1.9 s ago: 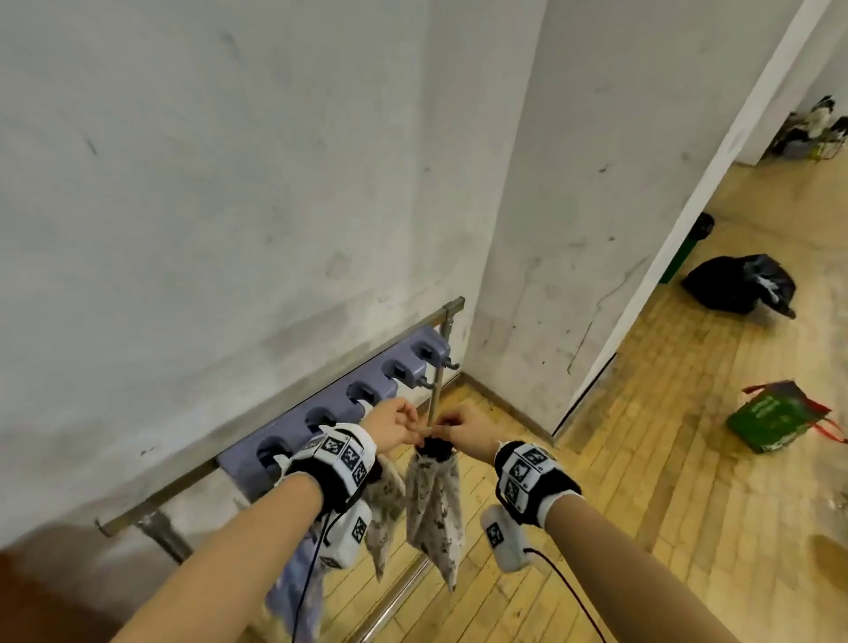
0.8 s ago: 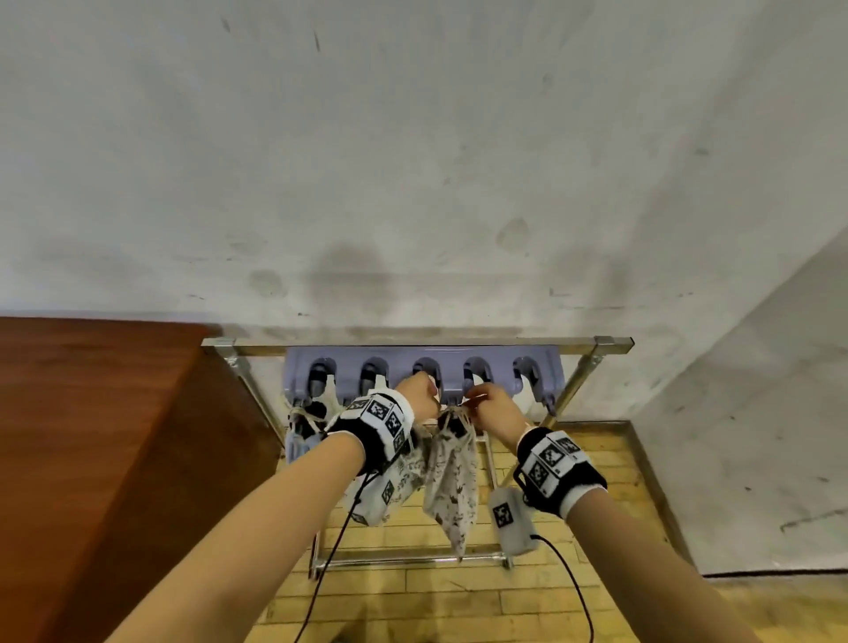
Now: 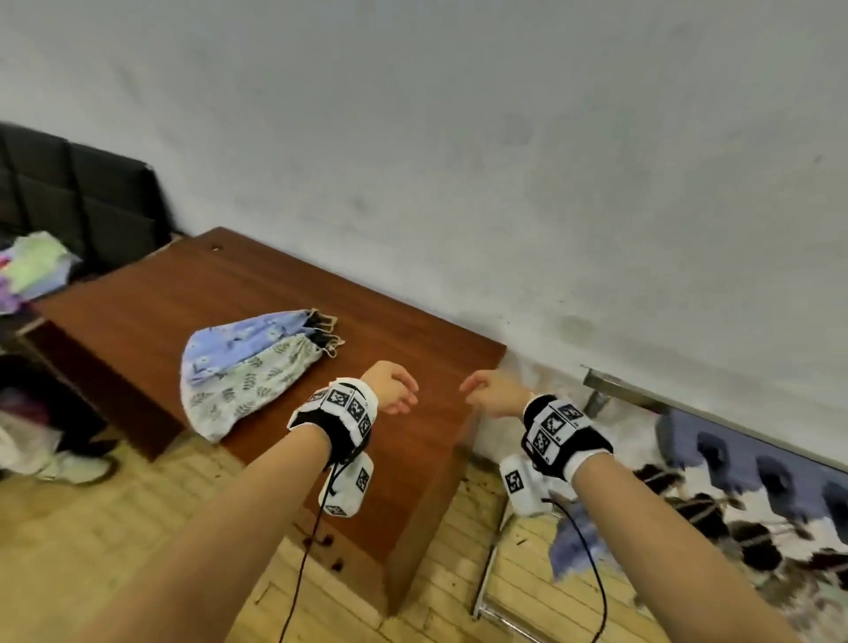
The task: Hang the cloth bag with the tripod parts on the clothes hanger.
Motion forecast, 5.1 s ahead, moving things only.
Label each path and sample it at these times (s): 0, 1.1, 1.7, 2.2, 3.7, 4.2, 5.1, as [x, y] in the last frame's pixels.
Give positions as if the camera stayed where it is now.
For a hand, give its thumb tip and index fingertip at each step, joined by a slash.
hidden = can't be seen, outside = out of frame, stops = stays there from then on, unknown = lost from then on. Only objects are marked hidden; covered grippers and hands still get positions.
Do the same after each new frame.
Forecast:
blue floral drawstring bag: [241, 341] [241, 341] [241, 341] [240, 330] [250, 424] [352, 496] [676, 519]
left hand: [399, 394]/[414, 393] [283, 303]/[290, 309] [302, 301]/[309, 307] [312, 305]/[316, 308] [358, 371]/[399, 381] [480, 450]/[512, 451] [843, 531]/outside
right hand: [468, 399]/[460, 393] [330, 313]/[329, 311] [332, 324]/[331, 322] [322, 297]/[320, 293] [426, 398]/[429, 384] [552, 567]/[546, 536] outside

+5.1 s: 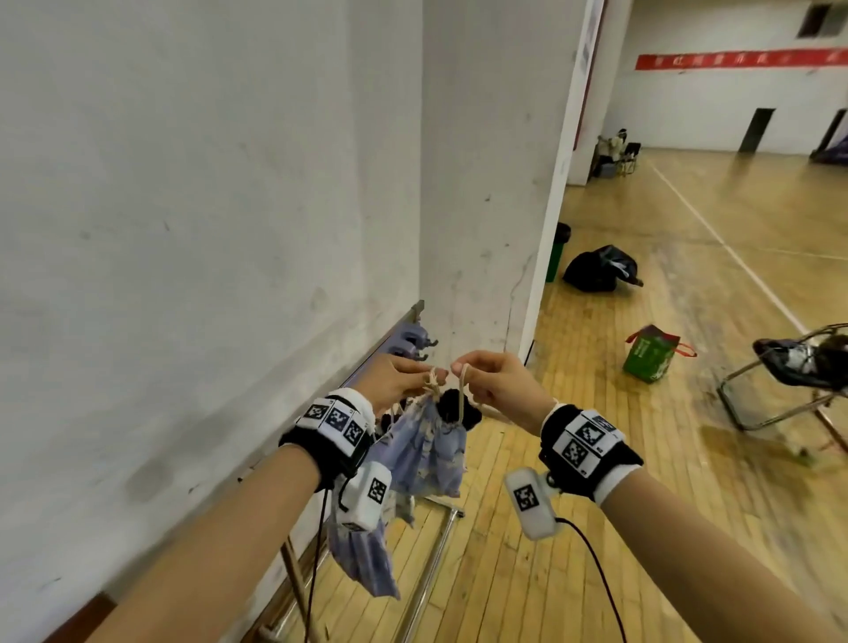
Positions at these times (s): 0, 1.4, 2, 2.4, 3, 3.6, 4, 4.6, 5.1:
blue floral drawstring bag: [428, 451] [454, 407] [433, 408] [439, 415] stops
left hand: [440, 375]/[441, 376] [441, 356]/[434, 345] [410, 366]/[404, 363] [414, 365]/[410, 364] [385, 414]/[385, 415] outside outside outside outside
right hand: [457, 368]/[452, 373] [453, 346]/[444, 343] [431, 355]/[430, 348] [430, 355]/[430, 354] [390, 392]/[366, 387] outside outside outside outside

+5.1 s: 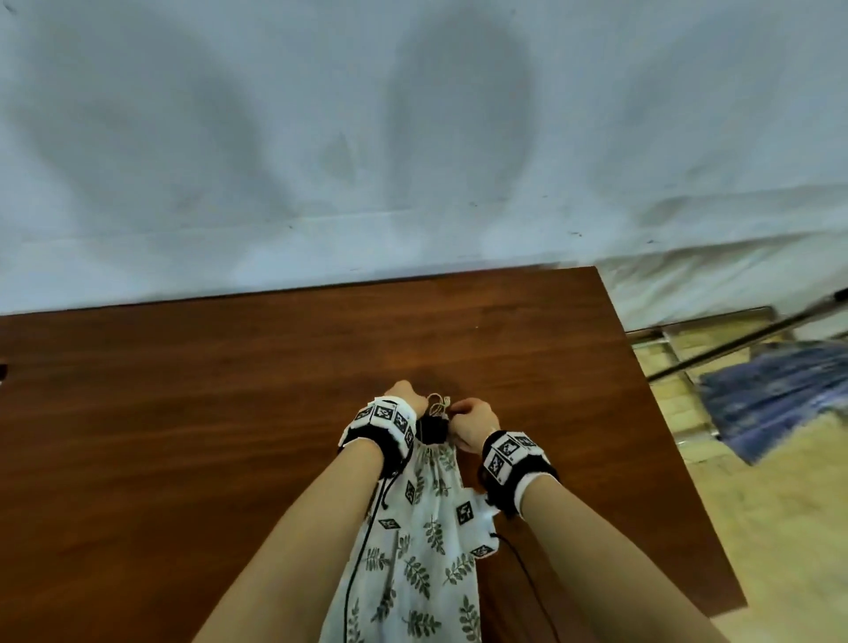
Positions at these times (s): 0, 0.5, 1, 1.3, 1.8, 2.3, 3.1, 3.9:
white drawstring bag with green leaf print: [417, 544] [423, 552] [532, 538] [698, 569] outside outside outside outside
left hand: [423, 400]/[410, 402] [453, 400]/[441, 402] [589, 360]/[599, 371] outside outside outside outside outside
right hand: [451, 424]/[449, 415] [487, 409]/[471, 402] [649, 399]/[630, 368] outside outside outside outside outside

